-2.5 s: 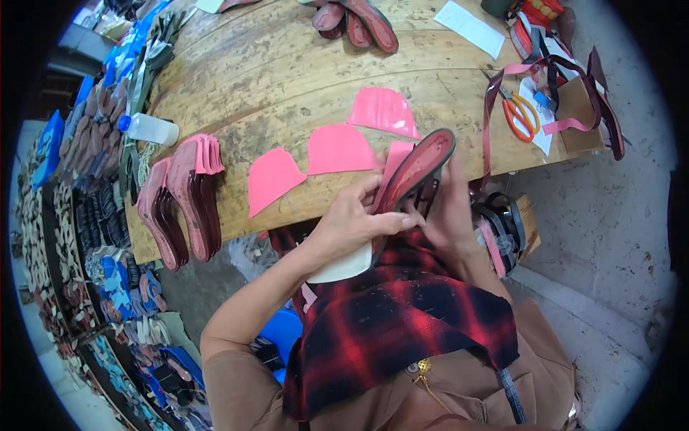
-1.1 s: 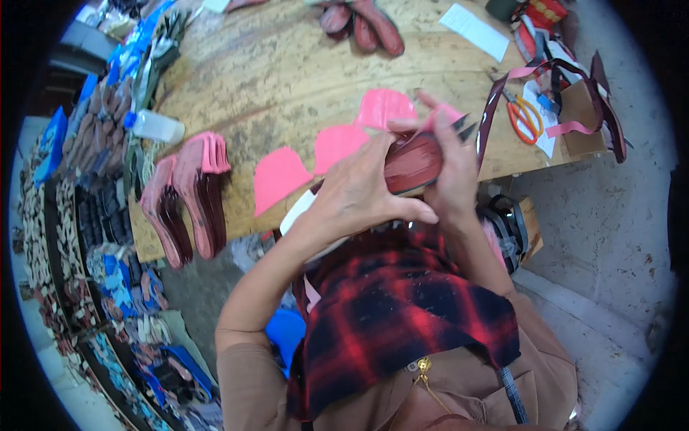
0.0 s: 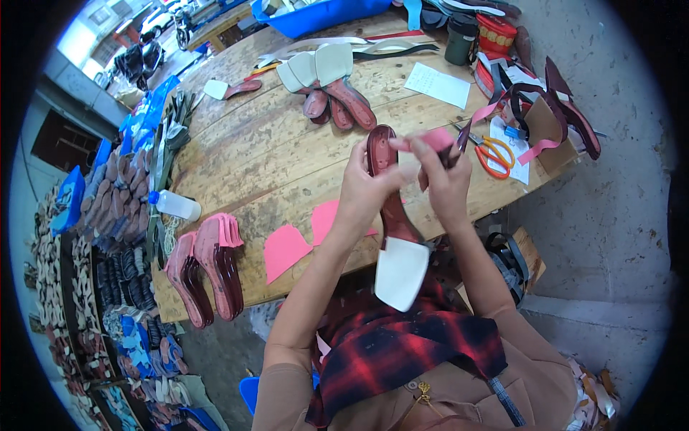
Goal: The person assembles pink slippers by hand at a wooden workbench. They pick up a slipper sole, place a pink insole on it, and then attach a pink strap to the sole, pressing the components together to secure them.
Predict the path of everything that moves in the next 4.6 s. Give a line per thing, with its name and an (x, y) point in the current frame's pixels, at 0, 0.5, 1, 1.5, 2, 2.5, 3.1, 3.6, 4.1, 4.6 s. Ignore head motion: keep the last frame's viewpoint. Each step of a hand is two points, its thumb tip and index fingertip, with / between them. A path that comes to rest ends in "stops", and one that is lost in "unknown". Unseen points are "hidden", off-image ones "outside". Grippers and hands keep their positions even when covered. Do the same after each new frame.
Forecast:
red slipper sole with white toe pad: (395, 221) (410, 250) (443, 213) (425, 265) (436, 247) (443, 260) (423, 281) (405, 284) (389, 267) (390, 281)
long maroon and pink strip: (465, 131) (453, 170) (452, 159) (451, 169) (462, 163) (466, 163) (456, 176) (448, 189) (444, 174) (446, 167)
black thread snips: (450, 154) (455, 231) (446, 226) (438, 223) (466, 215) (495, 206) (454, 230) hidden hidden hidden
left hand: (401, 159)/(385, 137) (384, 169)/(386, 161) (395, 217)/(382, 200) (399, 304)/(415, 256) (445, 298)/(426, 229) (444, 312)/(443, 228) (411, 330)/(424, 250) (396, 329)/(409, 253) (388, 314)/(391, 240) (372, 261)/(379, 285)
right hand: (418, 146)/(409, 145) (430, 225)/(415, 219) (445, 248)/(431, 188) (429, 226)/(416, 230) (464, 219)/(451, 209) (470, 204)/(467, 206) (443, 226)/(423, 239) (434, 245)/(420, 261) (434, 218)/(428, 218) (402, 232)/(391, 232)

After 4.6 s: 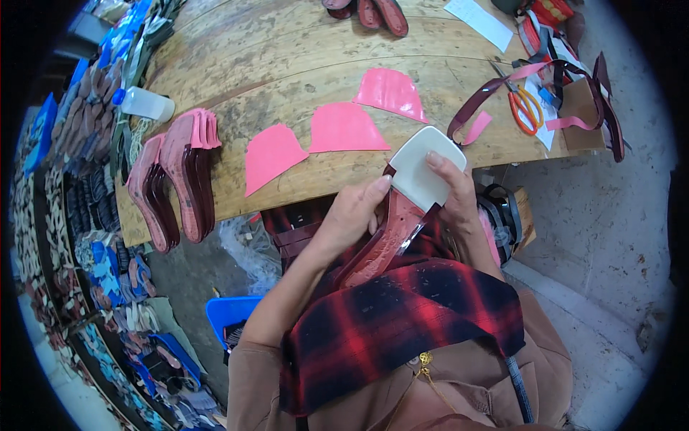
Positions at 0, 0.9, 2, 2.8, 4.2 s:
red slipper sole with white toe pad: (404, 210) (344, 193) (282, 145) (262, 201) (296, 172)
pink toe cover piece: (344, 129) (344, 129) (344, 129) (344, 129) (324, 145)
left hand: (386, 182)/(385, 212) (311, 152)/(326, 152) (245, 141)/(283, 116) (291, 241)/(290, 235) (315, 180)/(323, 164)
right hand: (433, 155)/(415, 152) (367, 133)/(345, 123) (283, 126)/(279, 138) (297, 173)/(291, 165) (364, 110)/(357, 113)

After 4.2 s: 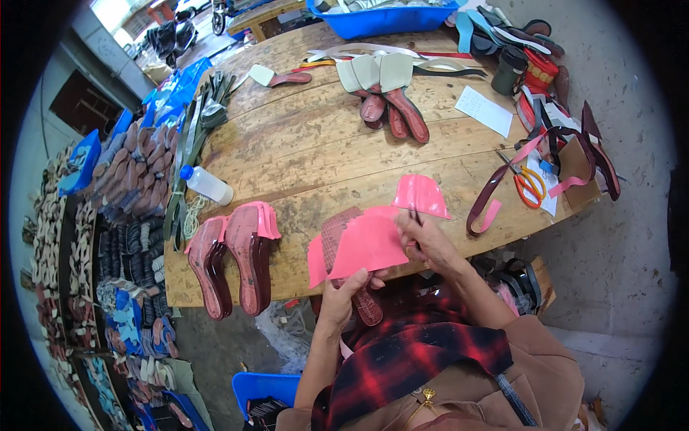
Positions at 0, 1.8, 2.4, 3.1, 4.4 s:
red slipper sole with white toe pad: (350, 264) (384, 272) (380, 274) (383, 271) (241, 247)
black thread snips: (415, 221) (430, 243) (429, 246) (434, 243) (499, 192)
pink toe cover piece: (369, 242) (398, 233) (394, 232) (403, 235) (261, 219)
left hand: (365, 271)/(370, 258) (387, 298)/(395, 281) (383, 293)/(394, 276) (400, 300)/(375, 269) (349, 131)/(319, 109)
right hand: (401, 215)/(395, 217) (416, 225)/(402, 235) (418, 228)/(405, 244) (422, 235)/(419, 245) (485, 186)/(484, 178)

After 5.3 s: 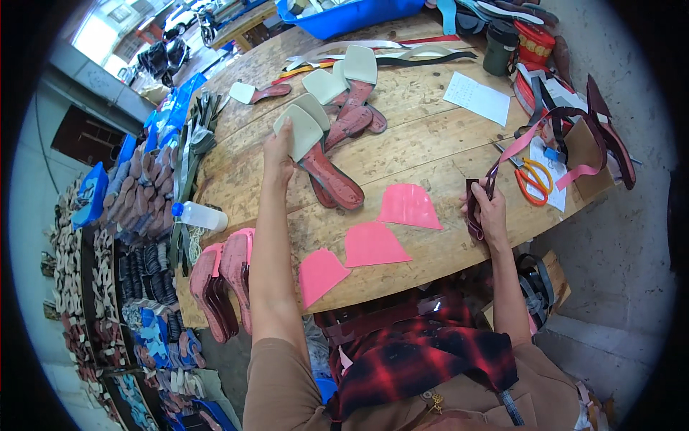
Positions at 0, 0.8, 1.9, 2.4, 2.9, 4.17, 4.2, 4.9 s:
red slipper sole with white toe pad: (318, 164) (389, 265) (396, 269) (398, 277) (395, 274) (428, 271) (438, 271) (458, 296)
red slipper sole with white toe pad: (317, 129) (311, 160) stops
long maroon and pink strip: (490, 178) (473, 200) (502, 219) (486, 223) (483, 224) (440, 270) (448, 236) (441, 258)
black thread snips: (488, 191) (460, 229) (481, 221) (450, 234) (440, 243) (471, 262) (475, 260) (479, 259)
left hand: (288, 119)/(293, 120) (367, 199)/(373, 193) (364, 207)/(376, 201) (364, 221)/(373, 217) (363, 220)/(368, 213) (406, 346)/(410, 295) (410, 364)/(413, 298) (407, 352)/(428, 298)
right hand: (476, 185)/(473, 184) (432, 226)/(430, 215) (468, 214)/(453, 223) (426, 235)/(425, 232) (414, 242)/(413, 246) (445, 260)/(435, 260) (452, 257)/(442, 253) (470, 256)/(454, 259)

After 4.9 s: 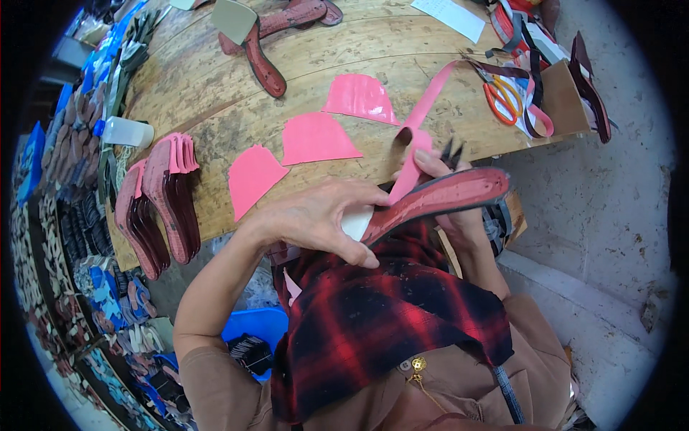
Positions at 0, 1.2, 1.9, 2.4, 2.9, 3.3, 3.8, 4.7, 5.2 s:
red slipper sole with white toe pad: (420, 203) (384, 169) (378, 201) (386, 185) (349, 135) (383, 170) (377, 172) (431, 178) (415, 169)
long maroon and pink strip: (418, 127) (434, 88) (432, 82) (425, 109) (489, 144) (454, 85) (456, 134) (454, 105) (451, 105)
black thread snips: (449, 158) hidden hidden (454, 101) (481, 181) (447, 90) hidden hidden hidden
left hand: (367, 266)/(386, 200) (391, 205)/(377, 155) (352, 222)/(359, 205) (412, 226)/(403, 158) (395, 146)/(378, 80) (390, 75)/(382, 59) (361, 90)/(363, 80) (428, 233)/(420, 162) (413, 213)/(412, 141)
right hand: (437, 152)/(417, 156) (445, 99)/(418, 103) (441, 99)/(419, 111) (437, 83)/(419, 92) (453, 159)/(426, 154) (417, 70)/(403, 67) (410, 181)/(405, 160) (423, 113)/(426, 124) (436, 119)/(424, 125)

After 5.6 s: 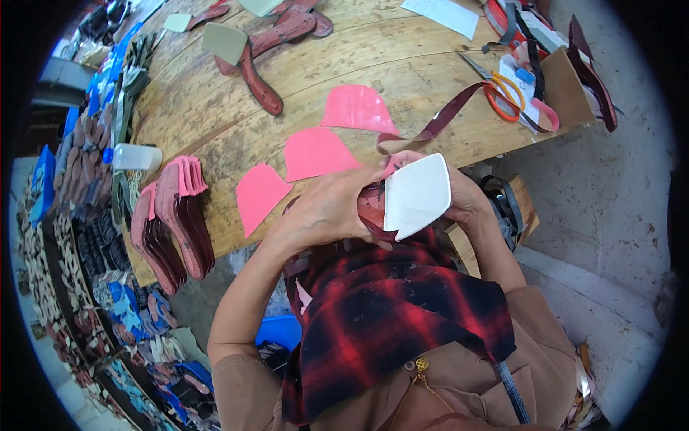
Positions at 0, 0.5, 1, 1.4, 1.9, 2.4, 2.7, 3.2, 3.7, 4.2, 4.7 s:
red slipper sole with white toe pad: (393, 205) (378, 192) (374, 212) (300, 145) (259, 157) (279, 164) (266, 164) (281, 206) (276, 196) (258, 190) (278, 219)
long maroon and pink strip: (428, 133) (453, 100) stops
black thread snips: hidden (452, 153) (389, 151) (338, 151) (336, 220) (348, 210) (350, 179) (338, 134) (315, 208) (328, 207) (343, 190)
left hand: (380, 242)/(383, 169) (378, 224)/(368, 165) (352, 201)/(366, 199) (264, 130)/(279, 135) (264, 143)/(274, 131) (260, 149)/(298, 140) (286, 190)/(307, 162) (242, 191)/(258, 172) (241, 181)/(252, 167) (224, 192)/(235, 174) (261, 220)/(272, 203)
right hand: (407, 162)/(396, 168) (446, 145)/(437, 125) (398, 159)/(384, 146) (313, 152)/(315, 171) (318, 210)/(320, 198) (326, 212)/(322, 216) (332, 173)/(315, 179) (313, 129)/(317, 136) (294, 211)/(307, 213) (311, 207)/(311, 214) (346, 182)/(339, 174)

